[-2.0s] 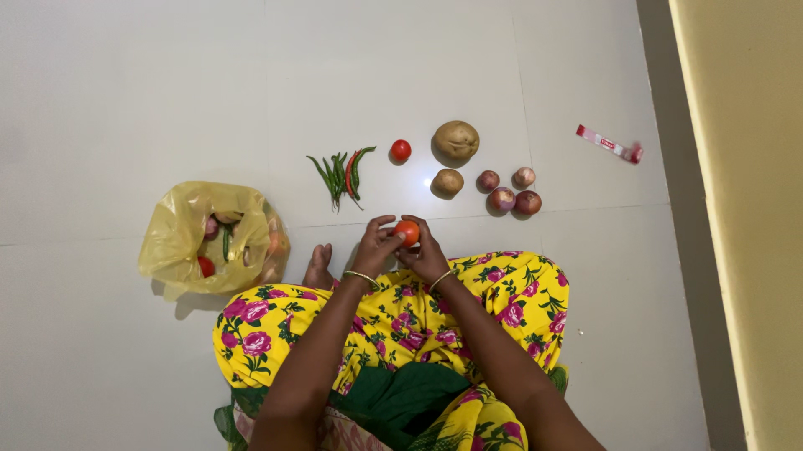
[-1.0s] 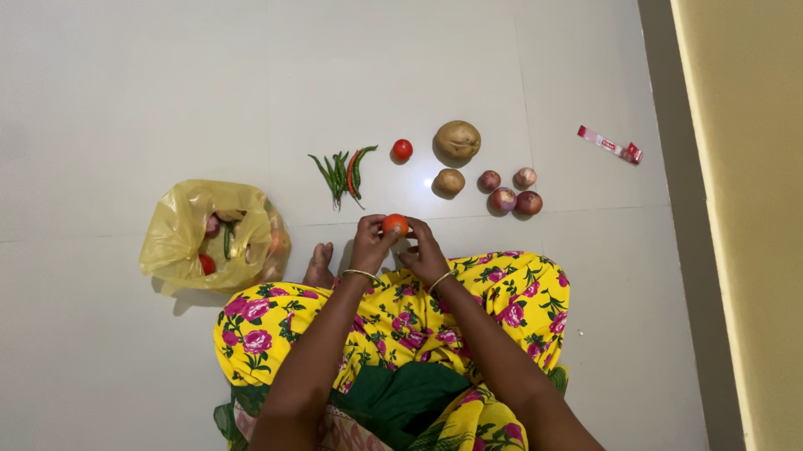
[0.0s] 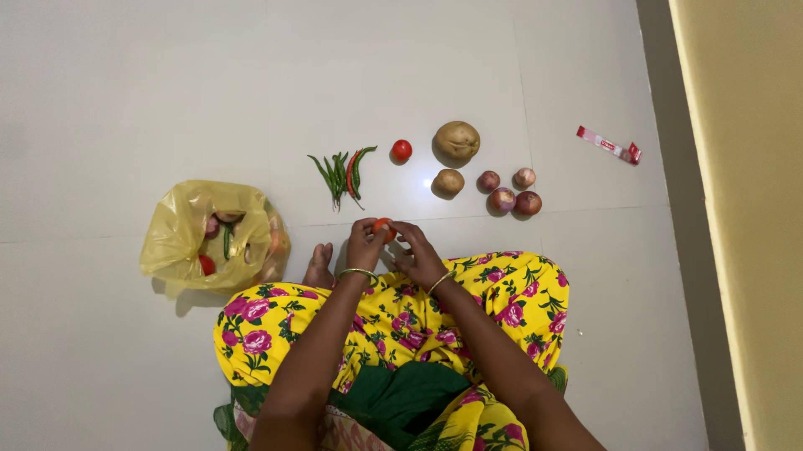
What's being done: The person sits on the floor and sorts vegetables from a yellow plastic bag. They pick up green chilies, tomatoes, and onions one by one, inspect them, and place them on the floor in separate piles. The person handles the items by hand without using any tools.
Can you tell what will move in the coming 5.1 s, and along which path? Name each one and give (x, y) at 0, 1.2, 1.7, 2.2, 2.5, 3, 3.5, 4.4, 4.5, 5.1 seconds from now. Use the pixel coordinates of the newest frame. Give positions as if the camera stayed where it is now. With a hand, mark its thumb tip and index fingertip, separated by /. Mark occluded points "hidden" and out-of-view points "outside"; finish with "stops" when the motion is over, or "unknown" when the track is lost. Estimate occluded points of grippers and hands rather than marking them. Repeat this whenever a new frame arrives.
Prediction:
red-orange tomato: (384, 229) (400, 243) (389, 233) (399, 241) (401, 243) (393, 238) (402, 245) (401, 235) (395, 231) (400, 236)
left hand: (385, 229)/(376, 222) (398, 232)/(398, 231) (392, 230)/(385, 224) (395, 229)/(398, 232) (397, 230)/(402, 239) (391, 227)/(389, 230) (398, 232)/(401, 243) (391, 227)/(394, 224) (384, 224)/(386, 222) (408, 241)/(401, 229)

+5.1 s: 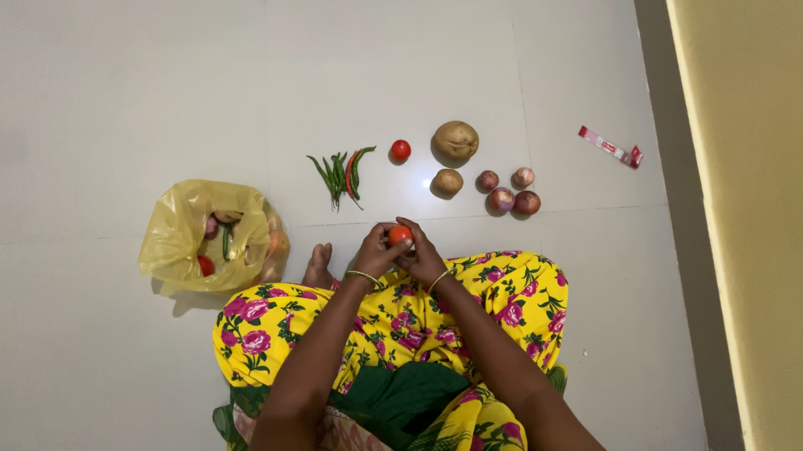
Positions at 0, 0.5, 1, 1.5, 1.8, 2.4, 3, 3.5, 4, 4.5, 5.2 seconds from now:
left hand: (408, 241)/(400, 229) (399, 235)/(391, 227) (395, 229)/(386, 222) (405, 242)/(400, 227) (399, 233)/(390, 221) (406, 240)/(402, 223) (408, 243)/(398, 225) (401, 235)/(390, 215) (410, 245)/(401, 226) (401, 235)/(392, 215) (399, 232)/(391, 217)

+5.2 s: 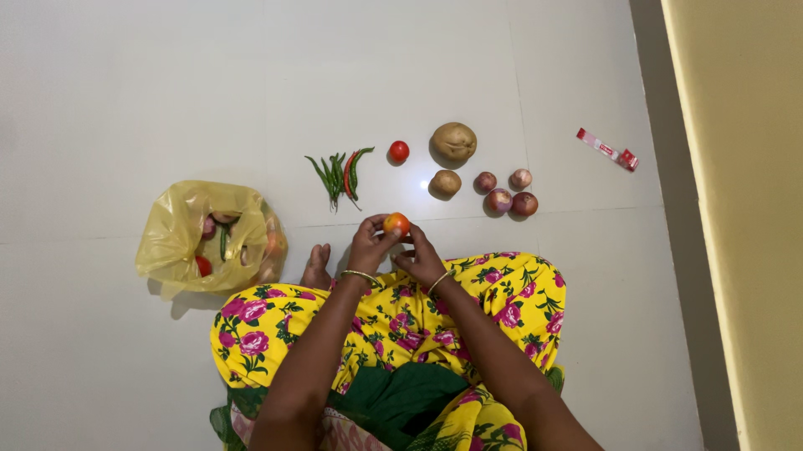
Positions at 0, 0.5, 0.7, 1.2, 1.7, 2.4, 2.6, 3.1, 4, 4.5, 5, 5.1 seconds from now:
red-orange tomato: (397, 225) (405, 237) (404, 232) (399, 234) (394, 226) (403, 233) (392, 227) (398, 234) (389, 223) (386, 182) (393, 179) (393, 178)
left hand: (397, 232)/(389, 216) (404, 243)/(401, 228) (403, 241)/(398, 225) (403, 240)/(396, 227) (399, 235)/(386, 219) (406, 244)/(398, 223) (398, 236)/(384, 218) (408, 245)/(397, 225) (404, 232)/(393, 208) (394, 189)/(385, 166) stops
right hand: (393, 257)/(402, 221) (397, 259)/(401, 218) (394, 253)/(403, 224) (394, 261)/(397, 216) (394, 256)/(403, 218) (398, 253)/(405, 223) (395, 256)/(403, 216) (395, 257)/(402, 217) (393, 255)/(402, 216) (395, 262)/(388, 232) stops

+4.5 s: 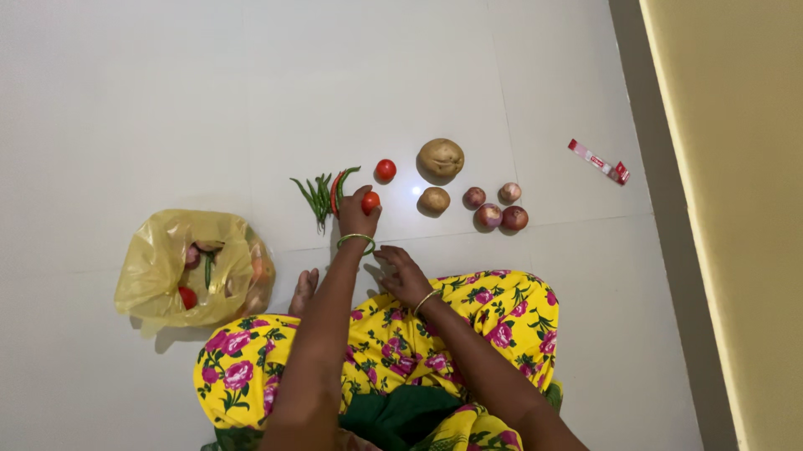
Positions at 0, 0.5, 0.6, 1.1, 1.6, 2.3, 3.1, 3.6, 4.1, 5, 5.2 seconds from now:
pinkish-purple onion: (191, 256) (191, 256) (191, 256) (191, 256) (191, 256) (191, 256) (191, 256) (191, 256) (191, 256) (196, 271) (192, 274)
left hand: (379, 208)/(369, 186) (382, 209)/(373, 186) (382, 207)/(373, 184) (384, 203)/(371, 177) (320, 194)/(313, 184) (196, 277)/(193, 273) (185, 263)/(177, 263) (166, 269)/(151, 274) (205, 286)/(173, 279) (224, 295)/(226, 264) (222, 299)/(228, 273)

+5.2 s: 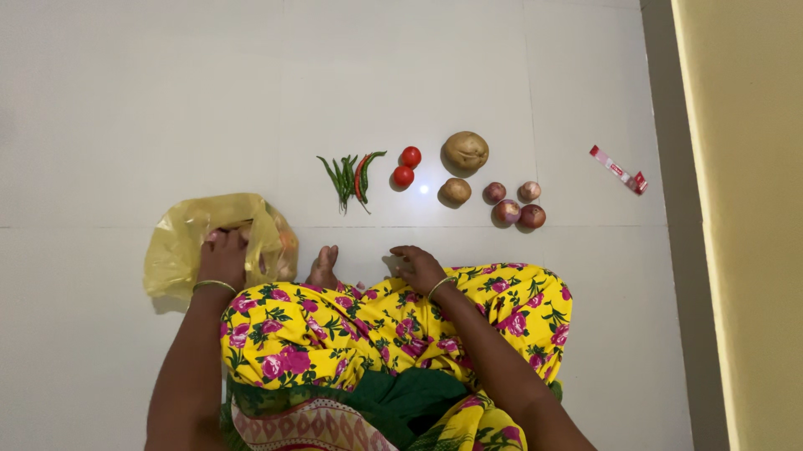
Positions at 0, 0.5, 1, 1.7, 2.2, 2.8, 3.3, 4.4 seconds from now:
pinkish-purple onion: (218, 238) (284, 193) (400, 226) (407, 230) (406, 232) (393, 220) (407, 229) (415, 239)
left hand: (242, 268)/(249, 244) (303, 211)/(274, 168) (404, 239)/(395, 216) (411, 241)/(399, 224) (411, 240)/(402, 231) (399, 229)/(382, 216) (408, 238)/(398, 226) (416, 252)/(408, 233)
right hand: (400, 273)/(393, 251) (404, 268)/(396, 248) (402, 260)/(411, 216) (404, 260)/(411, 227) (404, 261)/(413, 219) (400, 263)/(403, 223) (399, 264)/(412, 216) (406, 260)/(413, 219)

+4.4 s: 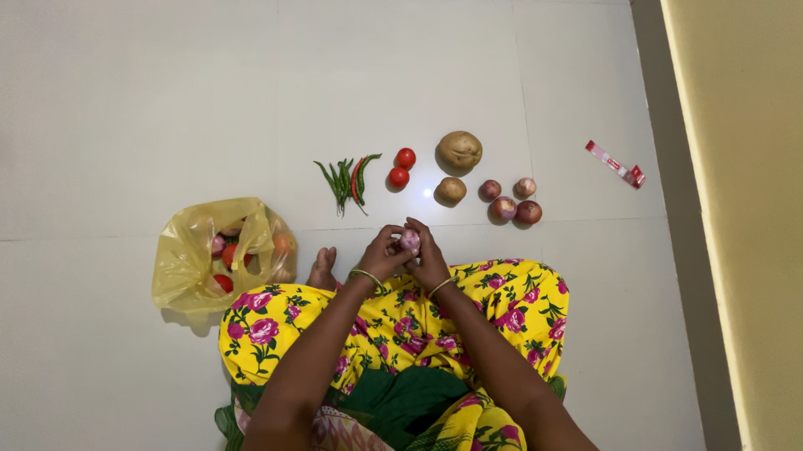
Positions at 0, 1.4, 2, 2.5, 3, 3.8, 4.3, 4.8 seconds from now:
left hand: (414, 253)/(406, 233) (406, 245)/(401, 226) (407, 245)/(403, 230) (400, 241)/(396, 225) (403, 241)/(398, 224) (407, 245)/(402, 229) (402, 240)/(397, 223) (410, 245)/(406, 227)

